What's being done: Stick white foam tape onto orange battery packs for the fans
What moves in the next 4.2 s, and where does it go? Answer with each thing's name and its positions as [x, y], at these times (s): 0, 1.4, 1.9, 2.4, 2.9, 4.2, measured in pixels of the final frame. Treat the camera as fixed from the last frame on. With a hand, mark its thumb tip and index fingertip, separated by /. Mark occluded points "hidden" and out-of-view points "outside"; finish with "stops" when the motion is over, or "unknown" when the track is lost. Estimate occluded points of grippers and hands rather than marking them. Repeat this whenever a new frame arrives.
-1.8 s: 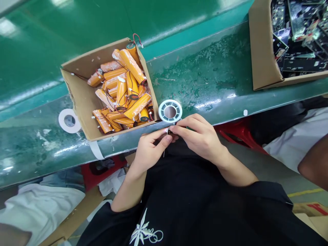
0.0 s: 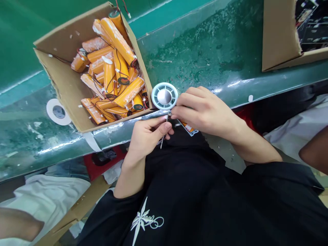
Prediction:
light blue fan housing with battery fitted: [168, 103] [173, 106] [171, 102] [172, 102] [173, 102] [175, 101]
black circuit board: [165, 128] [166, 122] [165, 122] [166, 122] [169, 124] [169, 119]
left hand: [175, 123]/[174, 126] [176, 119]/[177, 123] [173, 119]/[178, 121] [176, 121]/[177, 124] [178, 125]/[177, 119] [175, 116]/[175, 112]
right hand: [175, 113]/[177, 117] [181, 113]/[177, 113] [178, 114]/[173, 116] [179, 114]/[174, 117] [181, 113]/[176, 118] [187, 118]/[182, 122]

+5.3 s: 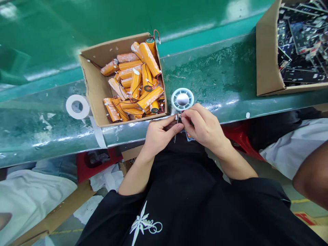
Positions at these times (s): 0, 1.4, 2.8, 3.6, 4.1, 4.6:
light blue fan housing with battery fitted: [183, 105] [172, 100] hidden [173, 149] [176, 138] hidden
black circuit board: [177, 126] [172, 127] [175, 130] [175, 131] [174, 125] [182, 130]
left hand: [185, 125]/[182, 118] [185, 127]/[183, 117] [178, 127]/[177, 119] [179, 126]/[179, 117] [178, 124]/[177, 115] [185, 125]/[182, 118]
right hand: [185, 118]/[182, 118] [184, 118]/[178, 119] [186, 126]/[187, 124] [186, 125]/[183, 118] [186, 127]/[181, 119] [196, 116]/[181, 100]

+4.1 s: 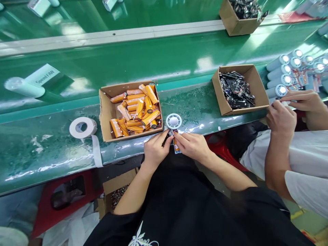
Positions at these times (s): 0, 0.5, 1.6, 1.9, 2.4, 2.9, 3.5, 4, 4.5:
light blue fan housing with battery fitted: [175, 128] [181, 132] [210, 125] [318, 144] [319, 117] hidden hidden [249, 148] [249, 148]
black circuit board: [170, 135] [176, 137] [184, 136] [240, 143] [248, 119] [233, 125] stops
white foam tape roll: [83, 127] [83, 127] [83, 127] [83, 127] [83, 127] [83, 127] [57, 175] [98, 159] [123, 158]
orange battery pack: hidden hidden hidden hidden hidden hidden hidden [103, 119] [128, 144]
left hand: [171, 137]/[170, 130] [176, 137]/[174, 132] [181, 136]/[180, 126] [214, 147]/[228, 136] [225, 137]/[234, 128] [77, 163]/[77, 154] [69, 186]/[67, 180] [97, 173]/[98, 166] [117, 172]/[125, 163]
right hand: [177, 139]/[173, 134] [183, 128]/[173, 118] [192, 139]/[194, 127] [219, 141]/[207, 136] [245, 115]/[236, 129] [167, 164]/[168, 167] [103, 224]/[129, 208] [99, 128]/[94, 117] [131, 152]/[135, 147]

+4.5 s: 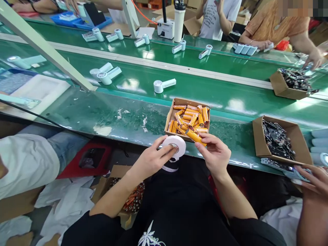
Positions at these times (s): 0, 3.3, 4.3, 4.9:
orange battery pack: [195, 137] [222, 96] hidden hidden
light blue fan housing: [163, 85] [207, 107] [204, 99] [218, 91]
left hand: [168, 154]/[179, 150] [208, 101]/[207, 100] unknown
right hand: [195, 144]/[199, 142] [224, 96]/[229, 87] [214, 103]/[212, 102] [223, 100]/[223, 96]

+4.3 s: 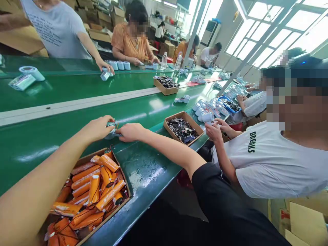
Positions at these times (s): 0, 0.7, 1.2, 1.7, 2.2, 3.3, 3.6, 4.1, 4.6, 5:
orange battery pack: hidden hidden hidden [34, 221] outside [115, 209] [159, 160] [176, 164] [117, 125] [107, 130]
light blue fan housing: [113, 130] [120, 119] [147, 112] stops
light blue fan housing: hidden hidden hidden hidden hidden hidden hidden outside [104, 138] [94, 139]
right hand: [119, 137]/[117, 136] [115, 139]/[114, 133] outside [32, 229]/[25, 216] [111, 242]/outside [119, 211]/[122, 185] [161, 164]/[166, 147] [179, 165]/[181, 153] [111, 130]/[112, 115] [109, 134]/[102, 127]

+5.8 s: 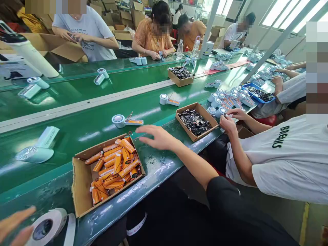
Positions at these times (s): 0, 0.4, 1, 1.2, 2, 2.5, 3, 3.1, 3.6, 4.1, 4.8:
white foam tape roll: [46, 228] outside outside [55, 244] [95, 211] [91, 241] hidden hidden hidden outside outside
orange battery pack: hidden hidden hidden [101, 175] [104, 195] [135, 151] [170, 150] [175, 153] [149, 124] [136, 117] hidden
light blue fan housing: [38, 148] [38, 148] [38, 148] [38, 148] [38, 148] [38, 148] [38, 148] [76, 133] [125, 125] [129, 125] [124, 122]
right hand: [141, 138]/[135, 131] [107, 235]/[100, 208] [107, 187]/[96, 181] [89, 189]/[83, 182] [101, 198]/[97, 184] [129, 164]/[136, 143] [171, 154]/[174, 142] [175, 155]/[178, 142] [146, 130]/[149, 115] [134, 119]/[131, 111] [131, 127]/[133, 123]

